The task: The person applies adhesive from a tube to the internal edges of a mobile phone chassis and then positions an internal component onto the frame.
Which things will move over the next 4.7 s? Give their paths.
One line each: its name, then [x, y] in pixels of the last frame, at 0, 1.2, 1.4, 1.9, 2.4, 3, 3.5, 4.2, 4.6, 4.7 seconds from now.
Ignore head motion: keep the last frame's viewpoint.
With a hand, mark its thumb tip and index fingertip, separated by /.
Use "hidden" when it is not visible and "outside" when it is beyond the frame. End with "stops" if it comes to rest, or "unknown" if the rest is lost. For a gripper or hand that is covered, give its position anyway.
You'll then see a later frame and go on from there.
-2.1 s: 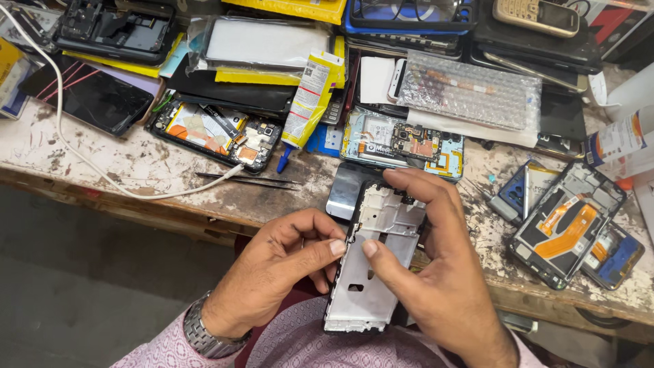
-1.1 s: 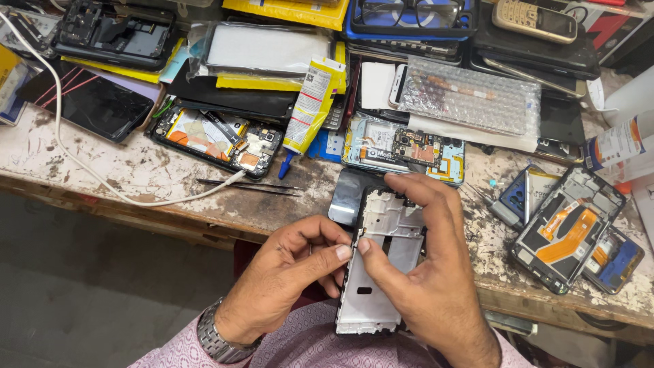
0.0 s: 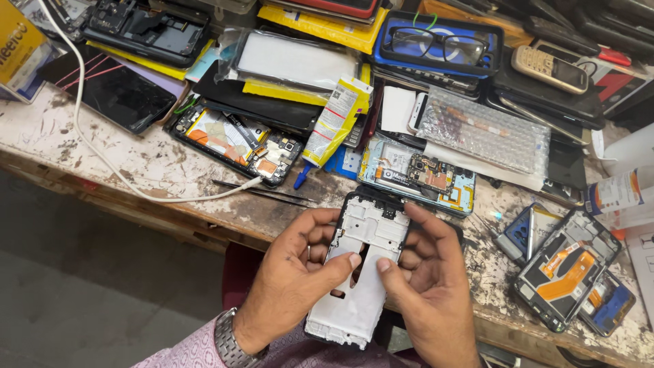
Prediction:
white phone chassis with black rim: [358, 269] [358, 253] [359, 252] [359, 242] [354, 235] [355, 242] [350, 239] [350, 238] [376, 239] [379, 239]
small phone circuit board with copper patch: [431, 173] [431, 173] [431, 173] [431, 173] [431, 173] [429, 173] [440, 176] [448, 173] [438, 186] [418, 192]
left hand: [351, 260]/[348, 218] [352, 235]/[344, 196] [353, 234]/[345, 193] [358, 223]/[348, 183] [347, 216]/[338, 178] [350, 223]/[343, 181] [341, 217]/[331, 177] [346, 218]/[335, 178] [375, 215]/[369, 175] [378, 218]/[373, 177]
right hand: [383, 261]/[410, 205] [396, 288]/[422, 231] [391, 288]/[414, 233] [401, 297]/[421, 244] [463, 214]/[470, 197] [429, 186]/[446, 163] [433, 187]/[450, 159] [465, 182]/[471, 163] [469, 195]/[468, 174] [450, 197]/[447, 178]

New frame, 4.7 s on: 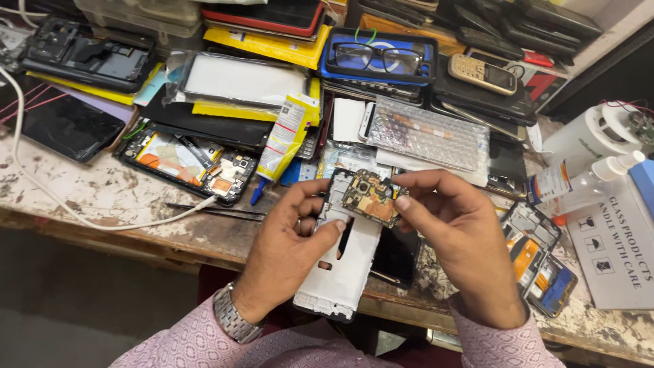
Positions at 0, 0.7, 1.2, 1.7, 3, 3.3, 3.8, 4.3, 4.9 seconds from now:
white phone chassis with black rim: [342, 246] [339, 246] [335, 248] [325, 251] [322, 257] [332, 255] [333, 263] [335, 259] [372, 193]
small phone circuit board with copper patch: [373, 197] [356, 199] [352, 199] [340, 201] [340, 201] [344, 201] [361, 215] [373, 219] [423, 192]
left hand: [339, 226]/[332, 187] [339, 227]/[332, 186] [332, 212]/[332, 188] [317, 202]/[322, 196] [314, 207]/[322, 194] [320, 207]/[326, 198] [334, 216]/[340, 207] [347, 211]/[353, 201] [387, 251]/[412, 172]
right hand: [402, 199]/[399, 181] [388, 201]/[382, 183] [382, 199]/[378, 181] [365, 217]/[368, 186] [359, 238]/[360, 186] [369, 225]/[368, 182] [390, 218]/[382, 207] [397, 224]/[390, 218] [437, 210]/[432, 208]

